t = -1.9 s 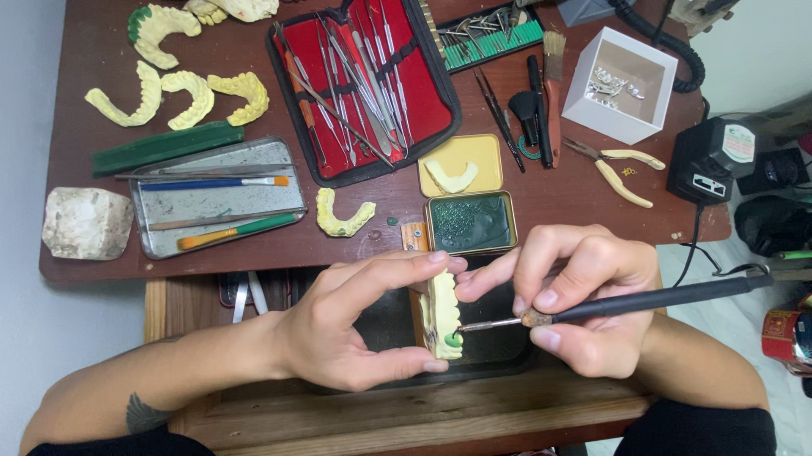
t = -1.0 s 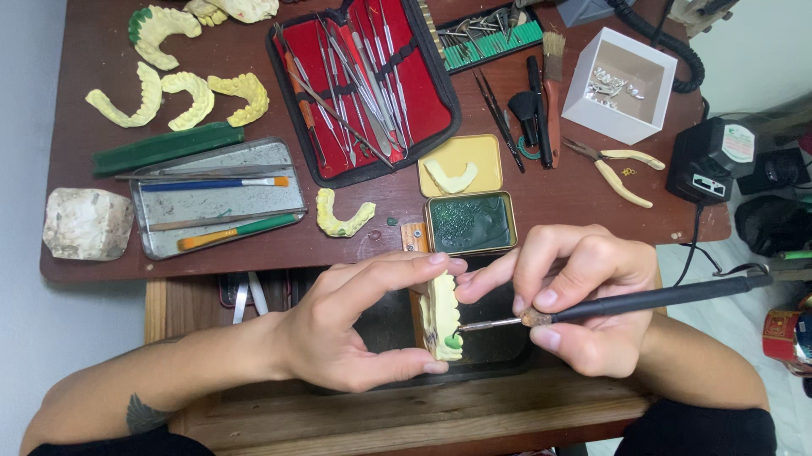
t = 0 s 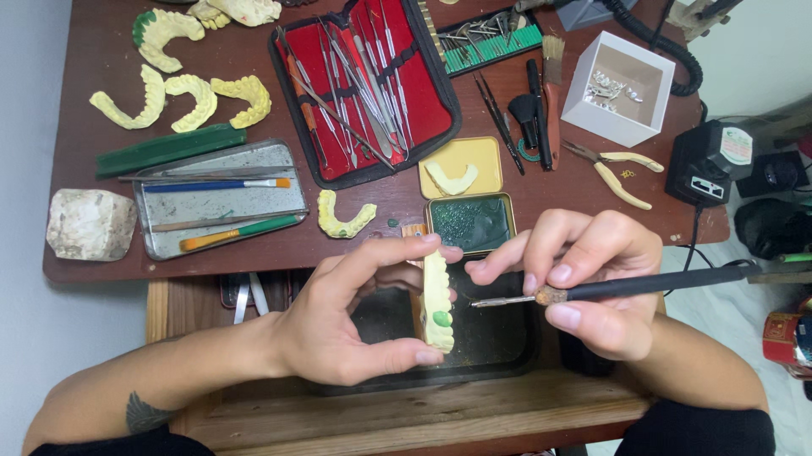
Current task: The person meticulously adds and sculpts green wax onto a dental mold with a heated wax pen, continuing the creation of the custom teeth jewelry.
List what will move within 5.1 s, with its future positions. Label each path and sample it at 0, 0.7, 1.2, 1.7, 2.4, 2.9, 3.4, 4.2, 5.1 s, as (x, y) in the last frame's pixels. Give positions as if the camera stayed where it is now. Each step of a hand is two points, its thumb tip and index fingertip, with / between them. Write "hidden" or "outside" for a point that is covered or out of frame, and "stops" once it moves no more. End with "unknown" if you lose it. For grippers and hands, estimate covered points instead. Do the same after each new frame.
yellow dental mold with one green wax tooth: (436, 301) (433, 303) (429, 328) (432, 254) stops
black corded heated wax pen: (617, 288) (613, 243) (574, 237) (569, 236) stops
left hand: (433, 360)/(432, 243) (419, 348)/(455, 249) (399, 370)/(465, 278) (427, 291)/(451, 230) (435, 294)/(445, 211) stops
right hand: (555, 305)/(566, 281) (540, 248)/(562, 226) (506, 234)/(522, 224) (498, 229)/(514, 227) (494, 229)/(512, 230) (496, 229)/(514, 231) (496, 229)/(514, 232) (495, 230)/(512, 232) (504, 235)/(513, 227)

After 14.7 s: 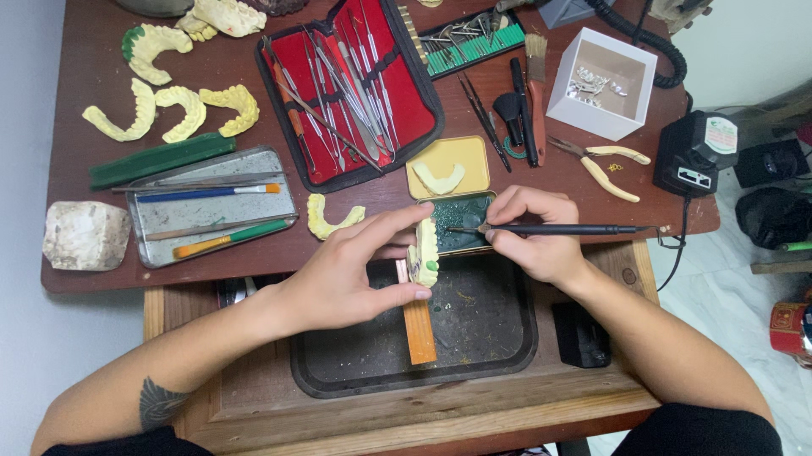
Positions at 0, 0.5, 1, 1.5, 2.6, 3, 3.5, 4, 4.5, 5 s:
yellow dental mold with one green wax tooth: (426, 251) (426, 251) (428, 262) (431, 297) (428, 308) stops
black corded heated wax pen: (551, 229) (551, 228) (602, 250) (588, 293) (591, 301) stops
left hand: (425, 298)/(429, 209) (426, 296)/(429, 209) (429, 310)/(433, 217) (429, 347)/(429, 245) (427, 364)/(425, 249) stops
right hand: (486, 229)/(490, 226) (487, 228)/(491, 225) (546, 259)/(555, 238) (540, 313)/(537, 292) (529, 322)/(529, 309) stops

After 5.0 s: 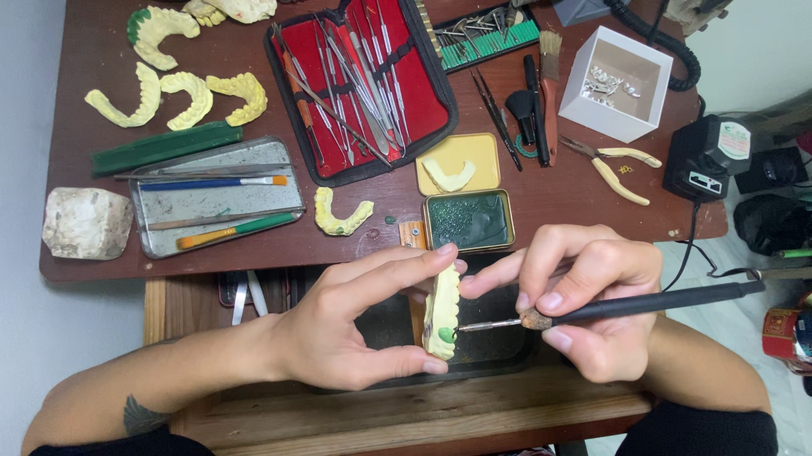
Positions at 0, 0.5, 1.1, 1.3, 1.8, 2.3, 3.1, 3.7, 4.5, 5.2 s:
yellow dental mold with one green wax tooth: (443, 312) (443, 312) (442, 312) (443, 312) (443, 312) (435, 297) (431, 241) stops
black corded heated wax pen: (615, 307) (615, 306) (614, 307) (613, 307) (614, 304) (591, 200) (556, 222) stops
left hand: (439, 370)/(443, 253) (439, 370)/(443, 256) (438, 369)/(444, 257) (437, 368)/(443, 257) (437, 370)/(444, 255) (435, 339)/(437, 244) (434, 287)/(434, 198) stops
right hand: (549, 326)/(553, 313) (550, 326)/(552, 312) (549, 328)/(551, 314) (547, 327)/(550, 315) (551, 323)/(552, 309) (527, 213)/(542, 194) (488, 226)/(500, 219) stops

